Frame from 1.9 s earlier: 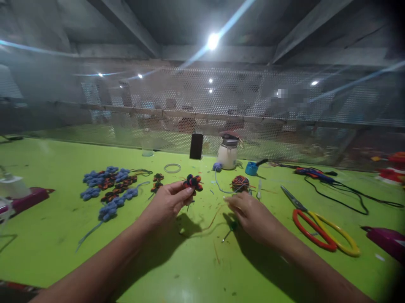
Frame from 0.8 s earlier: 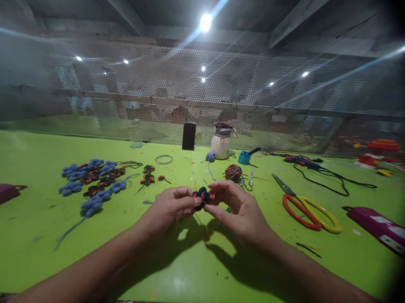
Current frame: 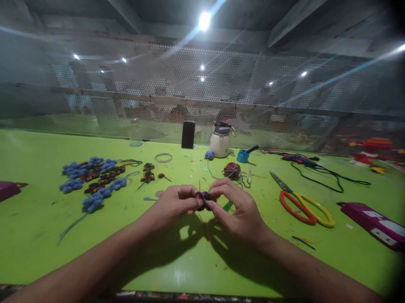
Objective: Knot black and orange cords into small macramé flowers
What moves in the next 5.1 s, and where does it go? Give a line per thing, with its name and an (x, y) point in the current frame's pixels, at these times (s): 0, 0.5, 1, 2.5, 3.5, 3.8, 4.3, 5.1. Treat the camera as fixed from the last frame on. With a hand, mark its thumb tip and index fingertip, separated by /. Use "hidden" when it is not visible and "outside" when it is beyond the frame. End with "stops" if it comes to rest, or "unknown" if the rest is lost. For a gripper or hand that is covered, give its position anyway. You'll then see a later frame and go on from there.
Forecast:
left hand: (205, 203)/(201, 207) (209, 211)/(207, 211) (203, 201)/(200, 199) (205, 203)/(203, 200) (206, 207)/(203, 200) (205, 205)/(206, 203) (207, 206)/(206, 208) (206, 199)/(206, 194)
right hand: (209, 202)/(208, 200) (210, 202)/(214, 208) (205, 208)/(204, 194) (210, 198)/(210, 201) (211, 199)/(209, 199) (209, 202)/(209, 203) (210, 202)/(210, 202) (208, 199)/(205, 188)

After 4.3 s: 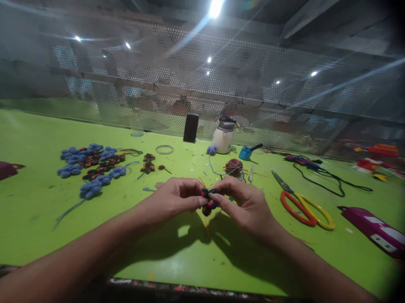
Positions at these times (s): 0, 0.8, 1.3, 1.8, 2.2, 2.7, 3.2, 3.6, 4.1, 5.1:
black and orange cord flower: (208, 201) (205, 196) (206, 200) (200, 202) (198, 194) (200, 198) (204, 195) (203, 193) (202, 194) (206, 205)
left hand: (209, 201)/(209, 203) (208, 194)/(208, 189) (214, 197)/(209, 194) (205, 196)/(207, 188) (201, 197)/(203, 181) (198, 204)/(213, 178) (209, 194)/(208, 189) (205, 194)/(202, 192) (200, 198)/(200, 184) (208, 207)/(212, 197)
right hand: (213, 197)/(212, 196) (211, 194)/(207, 182) (208, 196)/(208, 187) (206, 201)/(208, 191) (212, 189)/(212, 188) (207, 190)/(206, 194) (214, 185)/(220, 190) (207, 207)/(206, 179) (213, 197)/(209, 198) (212, 200)/(214, 207)

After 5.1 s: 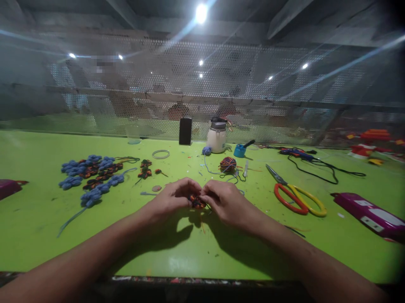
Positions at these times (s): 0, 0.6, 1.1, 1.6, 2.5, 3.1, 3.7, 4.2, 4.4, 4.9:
black and orange cord flower: (197, 202) (189, 211) (183, 203) (177, 190) (168, 176) (169, 178) (170, 183) (170, 184) (169, 183) (169, 181)
scissors with orange and yellow handles: (293, 193) (293, 193) (293, 193) (293, 193) (304, 183) (221, 207) (210, 215) (210, 223) (211, 221) (259, 182)
left hand: (198, 203)/(202, 194) (202, 205)/(197, 207) (192, 195)/(191, 199) (186, 185)/(185, 186) (172, 167)/(174, 168) (175, 170)/(177, 170) (176, 177)/(178, 176) (176, 177)/(176, 177) (176, 177)/(175, 177) (172, 171)/(172, 173)
right hand: (203, 197)/(205, 204) (207, 196)/(206, 201) (209, 184)/(208, 185) (221, 173)/(220, 176) (286, 176)/(287, 171) (202, 207)/(211, 196) (195, 209)/(204, 200) (197, 215)/(205, 205) (198, 215)/(205, 204) (249, 173)/(257, 174)

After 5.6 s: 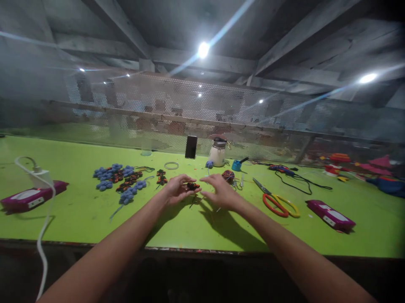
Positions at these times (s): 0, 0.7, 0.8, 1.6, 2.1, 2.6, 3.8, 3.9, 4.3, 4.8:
black and orange cord flower: (192, 187) (197, 183) (198, 183) (196, 186) (197, 187) (196, 188) (197, 184) (197, 185) (198, 186) (202, 182)
left hand: (191, 179)/(192, 179) (199, 186)/(199, 180) (199, 186)/(199, 179) (196, 181)/(195, 181) (197, 182)/(196, 183) (197, 182)/(195, 182) (197, 188)/(198, 184) (198, 189)/(198, 184) (198, 189)/(198, 185) (194, 183)/(197, 173)
right hand: (204, 191)/(202, 180) (197, 179)/(199, 185) (199, 178)/(199, 184) (198, 182)/(200, 185) (200, 183)/(202, 184) (200, 184)/(202, 184) (201, 183)/(203, 184) (200, 183)/(202, 185) (201, 184)/(203, 184) (204, 178)/(206, 180)

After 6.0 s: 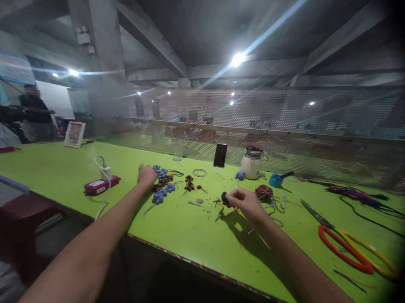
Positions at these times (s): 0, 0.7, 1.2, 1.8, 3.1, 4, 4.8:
left hand: (164, 164)/(164, 163) (223, 196)/(229, 192) (227, 199)/(231, 195) (224, 198)/(225, 195) (225, 196)/(224, 193) (227, 197)/(226, 196) (225, 199)/(224, 197)

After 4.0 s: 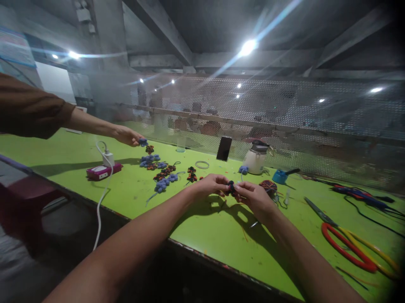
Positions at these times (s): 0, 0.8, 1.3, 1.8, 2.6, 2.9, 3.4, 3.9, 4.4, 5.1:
left hand: (233, 189)/(231, 188) (230, 192)/(230, 189) (230, 190)/(230, 189) (231, 185)/(230, 184) (231, 186)/(232, 182) (230, 184)/(231, 181) (231, 182)/(232, 181) (232, 186)/(232, 182) (234, 189)/(233, 192) (236, 189)/(236, 181)

